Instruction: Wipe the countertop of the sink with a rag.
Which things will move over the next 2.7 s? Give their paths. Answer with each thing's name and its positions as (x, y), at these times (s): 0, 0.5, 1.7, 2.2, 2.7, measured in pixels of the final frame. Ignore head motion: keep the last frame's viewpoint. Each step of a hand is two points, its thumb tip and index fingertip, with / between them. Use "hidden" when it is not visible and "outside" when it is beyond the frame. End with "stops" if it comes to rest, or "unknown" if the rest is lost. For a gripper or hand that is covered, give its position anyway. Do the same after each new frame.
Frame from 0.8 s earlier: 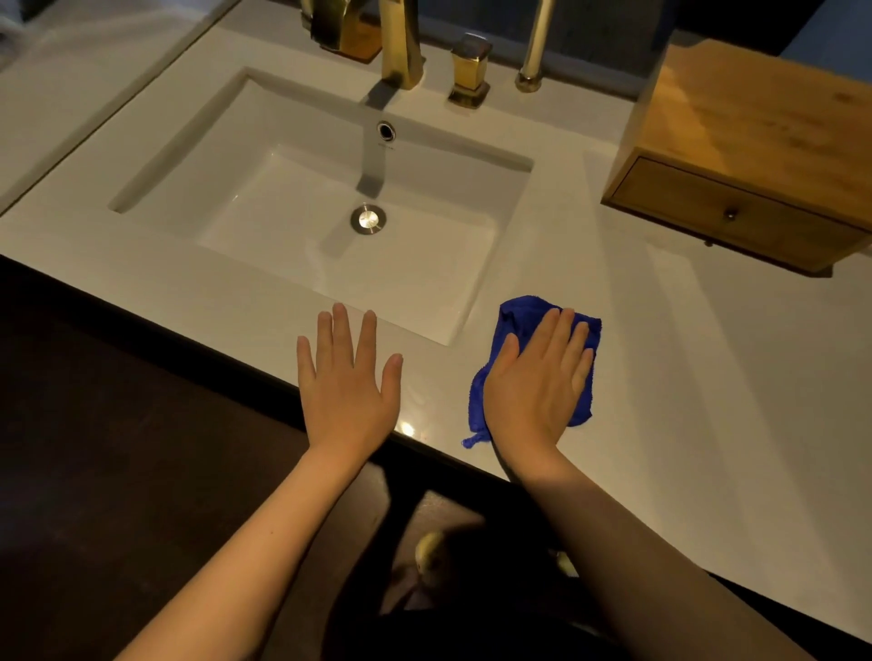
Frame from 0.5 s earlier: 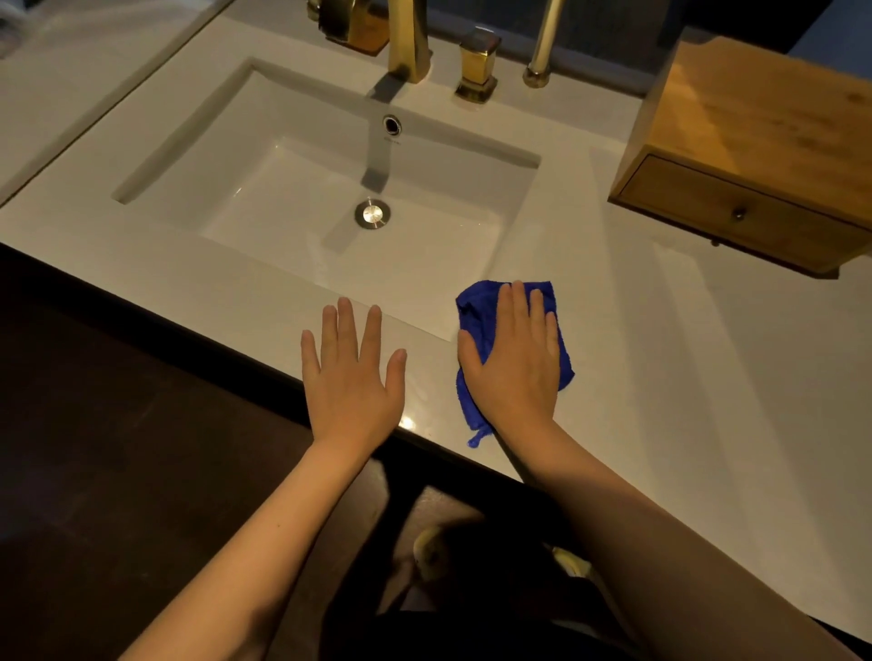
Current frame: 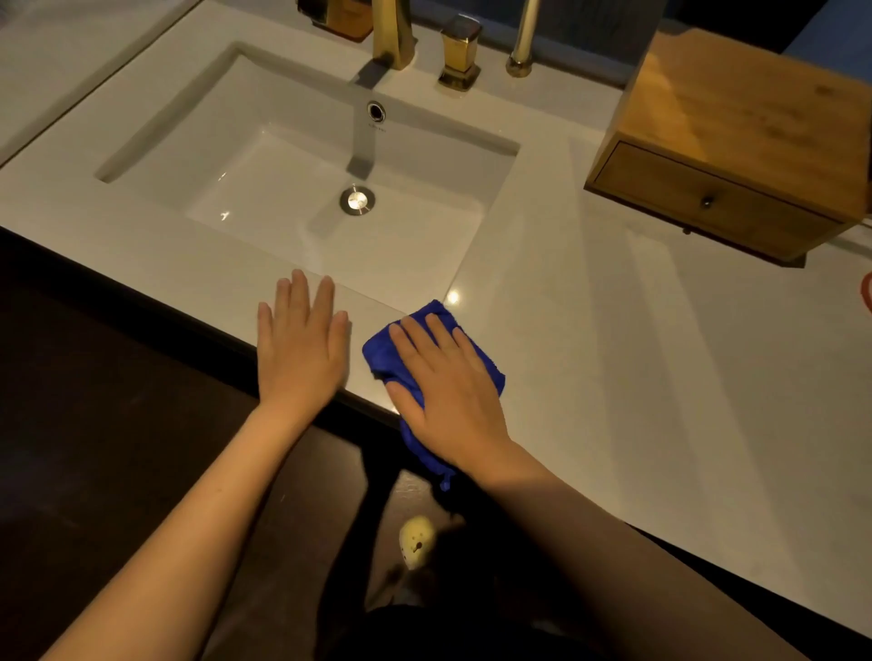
blue rag: (433, 376) (428, 418) (406, 347) (372, 362) (401, 358)
left hand: (336, 314)/(320, 277) (333, 313)/(308, 276) (286, 311)/(261, 272) (287, 310)/(261, 270) (332, 376)/(304, 337)
right hand: (390, 377)/(396, 325) (421, 432)/(389, 402) (375, 342)/(392, 296) (348, 389)/(336, 348) (410, 396)/(378, 348)

